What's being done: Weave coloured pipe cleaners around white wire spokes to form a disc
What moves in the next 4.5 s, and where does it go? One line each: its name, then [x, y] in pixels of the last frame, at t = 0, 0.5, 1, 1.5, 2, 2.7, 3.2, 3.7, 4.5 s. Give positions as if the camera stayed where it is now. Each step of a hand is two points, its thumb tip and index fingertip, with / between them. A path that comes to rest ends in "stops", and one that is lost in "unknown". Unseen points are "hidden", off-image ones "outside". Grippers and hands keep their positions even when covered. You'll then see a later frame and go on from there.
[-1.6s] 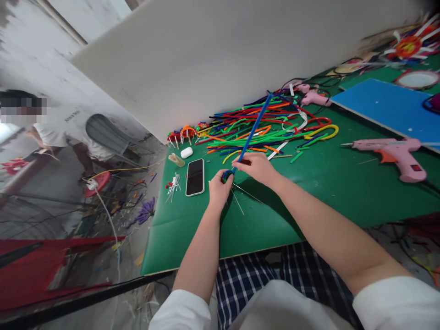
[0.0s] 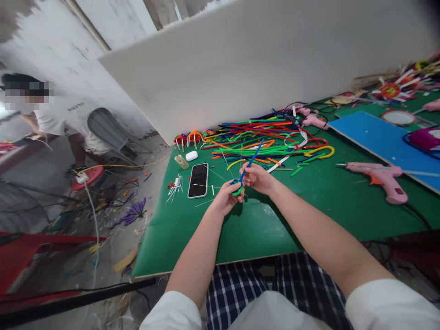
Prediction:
woven disc with white wire spokes: [236, 187] [229, 181] [222, 179] [219, 179] [222, 179] [229, 176] [228, 179] stops
blue pipe cleaner: [251, 161] [238, 165] [244, 169] [258, 177] [264, 188] [269, 174] [265, 171] [264, 167] [259, 169]
left hand: [242, 184]/[243, 186] [235, 180]/[236, 178] [224, 173]/[223, 171] [221, 172]/[220, 172] [225, 172]/[224, 172] [227, 178]/[230, 172] [231, 175]/[229, 173] [230, 176]/[228, 174] [228, 175]/[225, 174]
right hand: [246, 169]/[245, 167] [234, 171]/[234, 172] [231, 173]/[234, 174] [226, 176]/[225, 176] [227, 175]/[226, 175] [234, 169]/[232, 168] [231, 173]/[231, 174] stops

